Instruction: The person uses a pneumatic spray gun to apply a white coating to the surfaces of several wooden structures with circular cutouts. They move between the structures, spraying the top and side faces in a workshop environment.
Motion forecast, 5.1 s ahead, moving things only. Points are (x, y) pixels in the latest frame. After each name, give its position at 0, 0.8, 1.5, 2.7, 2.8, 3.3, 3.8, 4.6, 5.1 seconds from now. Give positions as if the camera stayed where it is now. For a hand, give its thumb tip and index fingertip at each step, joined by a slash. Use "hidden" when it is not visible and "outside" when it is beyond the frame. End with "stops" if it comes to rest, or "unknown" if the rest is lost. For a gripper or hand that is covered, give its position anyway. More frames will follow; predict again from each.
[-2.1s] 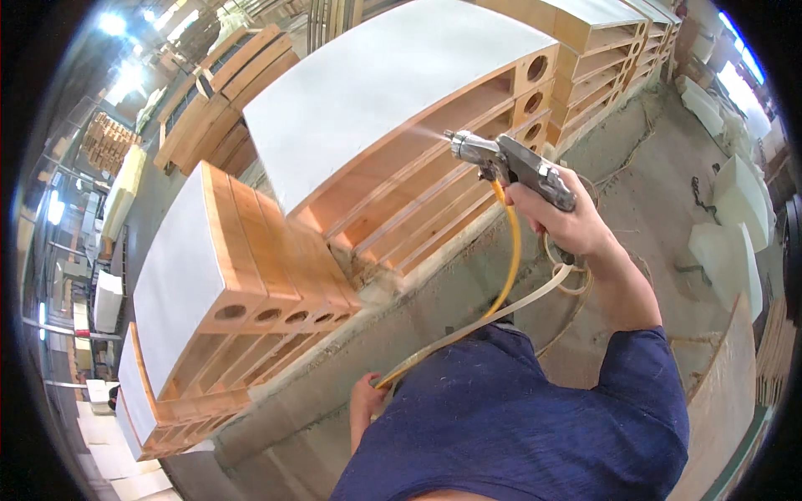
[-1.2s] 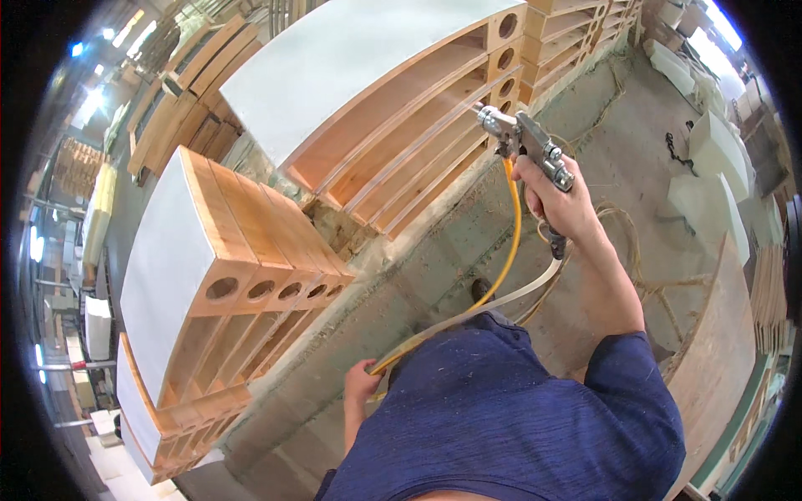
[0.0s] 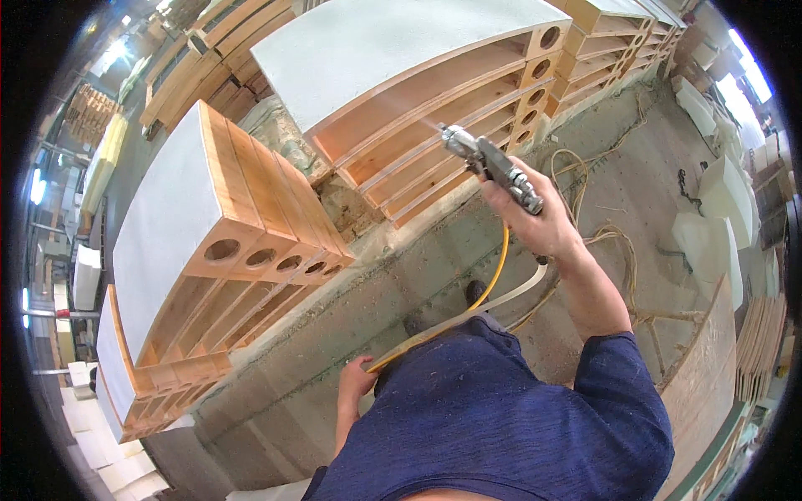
metal pneumatic spray gun: (491, 163) (640, 87) (255, 178) (87, 349) (95, 368) (111, 393) (79, 322) (130, 283) (166, 377)
yellow and clear hose pair: (466, 313) (532, 268) (391, 354) (176, 432) (175, 437) (182, 456) (174, 432) (215, 429) (225, 436)
left hand: (380, 371)/(370, 359) (405, 340)/(391, 329) (391, 426)/(373, 420) (213, 452)/(207, 443) (208, 451)/(203, 441) (204, 452)/(201, 440) (205, 441)/(203, 431) (218, 429)/(217, 417) (219, 425)/(216, 414)
right hand: (486, 193)/(490, 187) (622, 91)/(614, 107) (261, 202)/(272, 198) (94, 358)/(104, 353) (100, 376)/(111, 371) (115, 401)/(124, 399) (80, 322)/(89, 325) (128, 287)/(149, 283) (169, 384)/(182, 380)

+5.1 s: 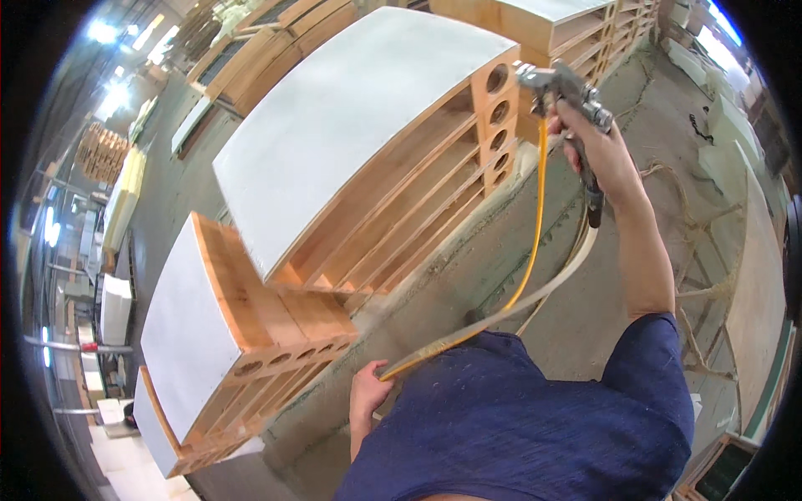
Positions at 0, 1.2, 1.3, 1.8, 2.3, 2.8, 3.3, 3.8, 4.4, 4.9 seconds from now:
metal pneumatic spray gun: (564, 90) (418, 328) (454, 308) (610, 166) (544, 215) (379, 341) (423, 258) (243, 370) (156, 429) (149, 427)
yellow and clear hose pair: (499, 317) (414, 409) (420, 404) (489, 364) (472, 372) (429, 397) (443, 398) (347, 454) outside (230, 493)
left hand: (396, 378)/(384, 365) (358, 430)/(353, 421) (363, 428)/(357, 419) (392, 416)/(383, 408) (397, 424)/(386, 415) (387, 436)/(378, 428) (392, 444)/(382, 432) (359, 481)/(350, 476) outside (247, 493)/(245, 490)
right hand: (558, 107)/(554, 121) (408, 355)/(418, 347) (437, 330)/(447, 327) (600, 178)/(590, 184) (536, 243)/(528, 238) (397, 354)/(391, 334) (438, 267)/(445, 260) (251, 381)/(257, 373) (161, 434)/(165, 429) (155, 435)/(163, 431)

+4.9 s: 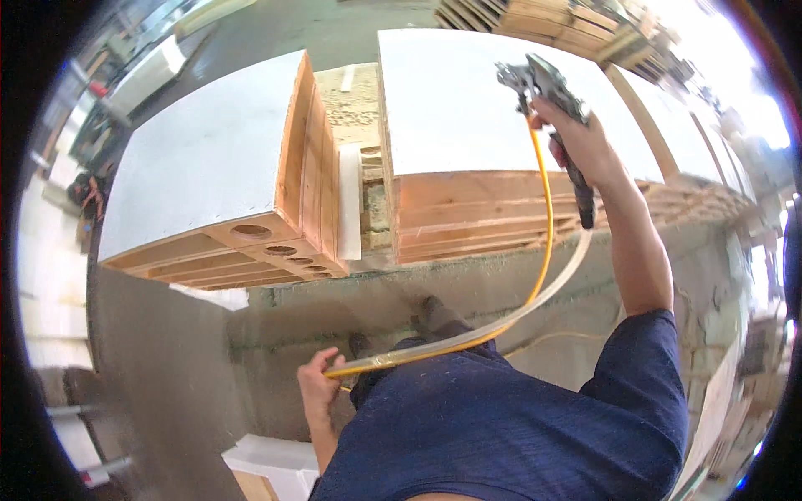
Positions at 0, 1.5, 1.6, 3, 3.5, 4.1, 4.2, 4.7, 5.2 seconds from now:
metal pneumatic spray gun: (545, 88) (654, 88) (661, 92) (517, 299) (547, 345) (684, 329) (687, 324) (632, 294) (580, 341)
yellow and clear hose pair: (482, 333) (525, 311) (531, 310) (402, 378) (400, 400) (492, 396) (502, 394) (475, 391) (394, 414)
left hand: (342, 362)/(335, 355) (383, 330)/(379, 314) (388, 330)/(384, 313) (295, 352)/(297, 341) (290, 350)/(294, 340) (344, 363)/(349, 350) (349, 368)/(354, 354) (334, 373)/(336, 360) (287, 381)/(289, 368)
right hand: (537, 107)/(538, 122) (644, 84)/(639, 100) (651, 87)/(645, 102) (516, 309)/(511, 303) (520, 357)/(516, 361) (680, 327)/(666, 323) (678, 324)/(664, 321) (622, 305)/(611, 300) (551, 349)/(540, 344)

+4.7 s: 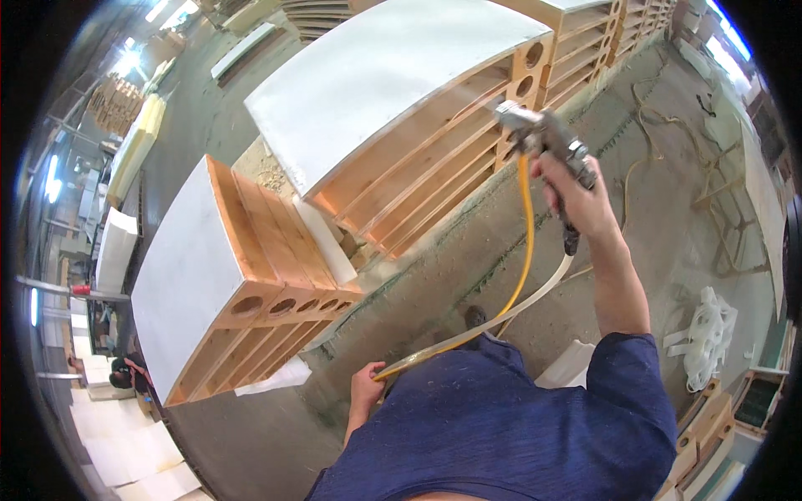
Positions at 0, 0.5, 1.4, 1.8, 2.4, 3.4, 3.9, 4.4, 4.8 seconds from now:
metal pneumatic spray gun: (551, 140) (493, 216) (267, 292) (240, 355) (213, 420) (233, 444) (224, 433) (141, 405) (150, 422)
yellow and clear hose pair: (491, 323) (429, 382) (374, 402) (337, 433) (283, 452) (290, 470) (283, 461) (232, 449) (227, 459)
left hand: (386, 377)/(382, 365) (356, 406)/(352, 394) (346, 439)/(337, 427) (322, 450)/(317, 439) (286, 464)/(280, 456) (281, 461)/(281, 455) (280, 460)/(278, 453) (265, 457)/(263, 451) (259, 457)/(257, 451)
right hand: (547, 157)/(538, 161) (476, 242)/(469, 244) (265, 309)/(279, 295) (240, 370)/(255, 360) (221, 434)/(217, 421) (234, 450)/(244, 445) (227, 440)/(231, 436) (146, 415)/(153, 409) (153, 430)/(156, 423)

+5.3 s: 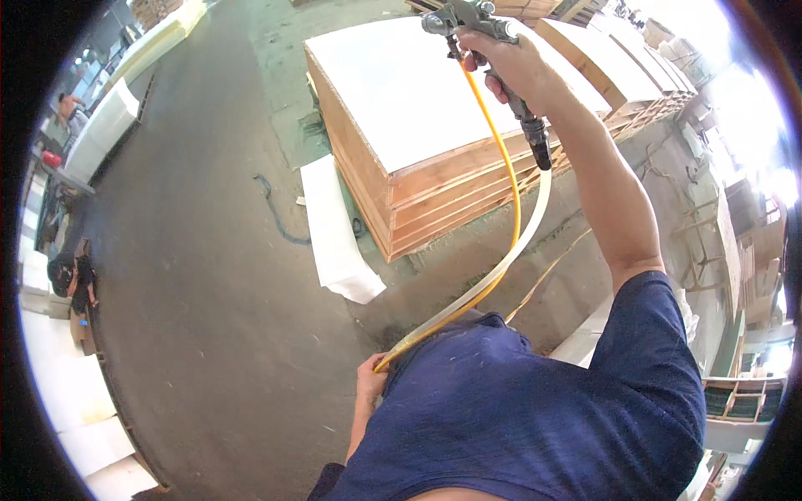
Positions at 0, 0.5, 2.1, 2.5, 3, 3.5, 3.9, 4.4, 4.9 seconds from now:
metal pneumatic spray gun: (474, 23) (601, 47) (611, 218) (651, 181) (603, 168) (528, 129) (496, 119) (500, 127) hidden
yellow and clear hose pair: (476, 293) (549, 247) (537, 319) (579, 289) (586, 267) (543, 196) (528, 188) (616, 174) (616, 174)
left hand: (388, 364)/(388, 354) (441, 319)/(436, 309) (423, 359)/(422, 358) (461, 334)/(456, 327) (477, 313)/(466, 298) (501, 310)/(486, 306) (534, 338)/(526, 344) (517, 330)/(507, 328) (532, 202)/(528, 204)
right hand: (464, 39)/(467, 55) (595, 47)/(590, 57) (617, 240)/(616, 229) (653, 198)/(648, 191) (605, 174)/(602, 162) (525, 135)/(526, 124) (494, 126)/(494, 117) (503, 153)/(498, 153) (621, 262)/(619, 267)

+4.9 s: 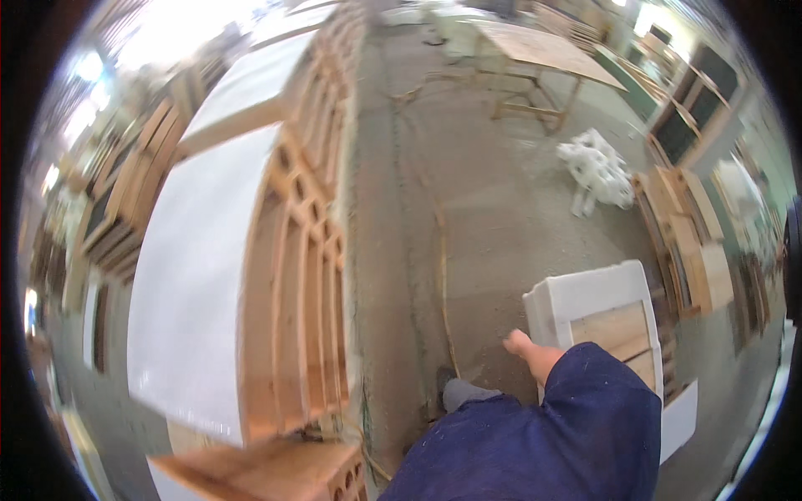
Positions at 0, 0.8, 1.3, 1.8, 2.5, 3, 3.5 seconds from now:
left hand: (372, 462)/(372, 459) (405, 82)/(403, 78) unknown
right hand: (499, 343)/(503, 342) (520, 231)/(519, 236) (516, 146)/(516, 154) (505, 88)/(506, 93) (464, 65)/(466, 69) (438, 34)/(439, 38) (430, 33)/(431, 36)

